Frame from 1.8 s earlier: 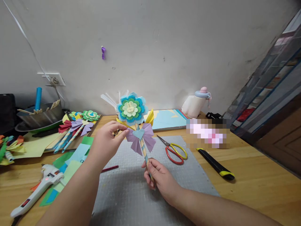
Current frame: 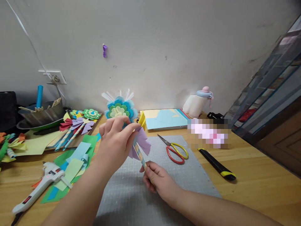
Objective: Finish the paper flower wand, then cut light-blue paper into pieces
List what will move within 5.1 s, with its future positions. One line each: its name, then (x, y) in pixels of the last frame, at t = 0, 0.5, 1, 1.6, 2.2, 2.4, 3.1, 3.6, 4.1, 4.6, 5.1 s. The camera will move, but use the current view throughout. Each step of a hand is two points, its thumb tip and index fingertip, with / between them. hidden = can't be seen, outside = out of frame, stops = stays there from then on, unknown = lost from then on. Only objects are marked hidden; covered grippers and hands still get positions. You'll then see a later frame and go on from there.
paper flower wand with blue-green flower and purple bow: (132, 134) (131, 141) (145, 129) (140, 131) (140, 131) (141, 131) (140, 131) (143, 131) (143, 130) (137, 132) (145, 129)
left hand: (135, 131)/(140, 128) (134, 131)/(135, 131) (121, 120)/(116, 115) (143, 131)/(145, 132) (144, 131)/(142, 133) (144, 132)/(142, 131) (144, 131)/(142, 130) (136, 127)/(138, 125) (138, 139)/(138, 138) (137, 142)/(136, 141) (143, 148)/(140, 141)
right hand: (146, 166)/(142, 173) (144, 169)/(140, 177) (151, 157)/(145, 163) (148, 160)/(143, 167) (145, 164)/(143, 167) (145, 164)/(143, 166) (145, 164)/(143, 167) (147, 160)/(144, 162) (146, 162)/(142, 160) (142, 169)/(138, 164) (145, 162)/(140, 159)

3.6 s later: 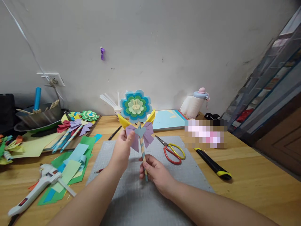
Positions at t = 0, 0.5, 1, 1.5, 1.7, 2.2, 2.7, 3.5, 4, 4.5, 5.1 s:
paper flower wand with blue-green flower and purple bow: (140, 132) (140, 131) (134, 134) (142, 130) (145, 128) (143, 128) (143, 128) (145, 128) (142, 128) stops
left hand: (133, 128)/(135, 127) (135, 140)/(135, 139) (133, 143)/(133, 142) (140, 149)/(137, 142) (147, 156)/(145, 152) (148, 157)/(147, 154) (148, 157)/(147, 155) (148, 157)/(149, 153) (147, 154)/(149, 153) (143, 152)/(146, 149) (144, 151)/(146, 151)
right hand: (143, 161)/(141, 163) (143, 162)/(139, 161) (139, 170)/(135, 165) (141, 163)/(137, 159) (143, 159)/(138, 156) (144, 160)/(138, 159) (145, 160)/(139, 161) (144, 159)/(139, 160) (143, 162)/(138, 160) (139, 169)/(137, 169) (138, 169)/(136, 173)

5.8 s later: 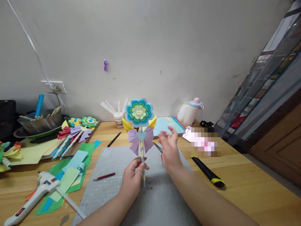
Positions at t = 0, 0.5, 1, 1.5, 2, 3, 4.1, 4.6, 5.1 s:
paper flower wand with blue-green flower and purple bow: (141, 135) (142, 135) (141, 135) (140, 135) (140, 135) (140, 135) (138, 135) (147, 137) (147, 138)
left hand: (143, 162)/(147, 166) (143, 163)/(147, 168) (144, 163)/(147, 167) (144, 163)/(147, 165) (145, 163)/(147, 167) (143, 161)/(145, 164) (143, 158)/(142, 157) (149, 167)/(149, 167) (149, 167)/(150, 164)
right hand: (163, 134)/(169, 128) (142, 142)/(143, 132) (143, 140)/(142, 133) (142, 140)/(143, 133) (141, 140)/(142, 133) (148, 132)/(147, 127) (138, 178)/(139, 173) (154, 134)/(155, 124) (148, 142)/(154, 121)

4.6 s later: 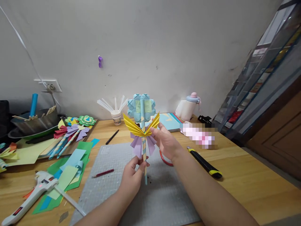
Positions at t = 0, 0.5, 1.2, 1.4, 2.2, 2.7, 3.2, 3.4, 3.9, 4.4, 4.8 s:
paper flower wand with blue-green flower and purple bow: (143, 132) (143, 133) (143, 133) (144, 133) (150, 134) (150, 134) (145, 133) (145, 132) (141, 131) (131, 132) (138, 130)
left hand: (146, 161)/(147, 162) (146, 161)/(148, 159) (147, 160)/(147, 159) (147, 161)/(147, 159) (147, 163)/(149, 164) (147, 163)/(150, 165) (146, 161)/(148, 164) (147, 162)/(145, 163) (146, 159)/(144, 157) (145, 159)/(140, 158) (112, 137)/(109, 135)
right hand: (150, 128)/(152, 119) (144, 136)/(151, 116) (144, 136)/(149, 116) (160, 119)/(161, 110) (150, 114)/(151, 119) (161, 103)/(160, 107) (197, 88)/(196, 84) (169, 115)/(169, 107) (156, 133)/(157, 127) (136, 170)/(134, 167) (142, 167)/(139, 168)

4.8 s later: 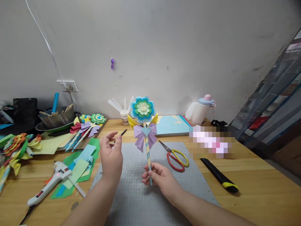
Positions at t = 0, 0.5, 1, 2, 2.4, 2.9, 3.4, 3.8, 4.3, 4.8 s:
left hand: (120, 136)/(118, 134) (132, 128)/(131, 129) (115, 123)/(113, 128) (137, 137)/(136, 132) (122, 161)/(121, 157) (148, 150)/(147, 149) (138, 148)/(133, 140) (154, 164)/(154, 159) (151, 159)/(152, 161) (155, 163)/(156, 168)
right hand: (148, 169)/(145, 170) (147, 169)/(145, 170) (148, 167)/(146, 169) (151, 168)/(147, 167) (151, 166)/(147, 165) (150, 169)/(146, 167) (147, 174)/(143, 172) (149, 167)/(144, 169) (162, 145)/(158, 142) (150, 148)/(148, 136)

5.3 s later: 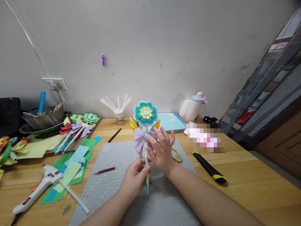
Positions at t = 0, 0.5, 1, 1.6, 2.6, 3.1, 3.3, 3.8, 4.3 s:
paper flower wand with blue-green flower and purple bow: (145, 134) (143, 134) (145, 134) (125, 130) (127, 138) (122, 144) (119, 145) (127, 149) (128, 149)
left hand: (152, 164)/(152, 163) (150, 164)/(151, 163) (150, 164)/(150, 163) (138, 154)/(137, 152) (116, 143)/(103, 143) (118, 142)/(112, 141) (121, 142)/(119, 143) (130, 147)/(126, 145) (130, 146)/(131, 148)
right hand: (148, 146)/(145, 136) (148, 146)/(143, 136) (149, 144)/(144, 136) (140, 160)/(141, 163) (136, 186)/(137, 188) (134, 195)/(136, 195) (135, 199)/(136, 198) (135, 194)/(132, 197) (135, 193)/(132, 196)

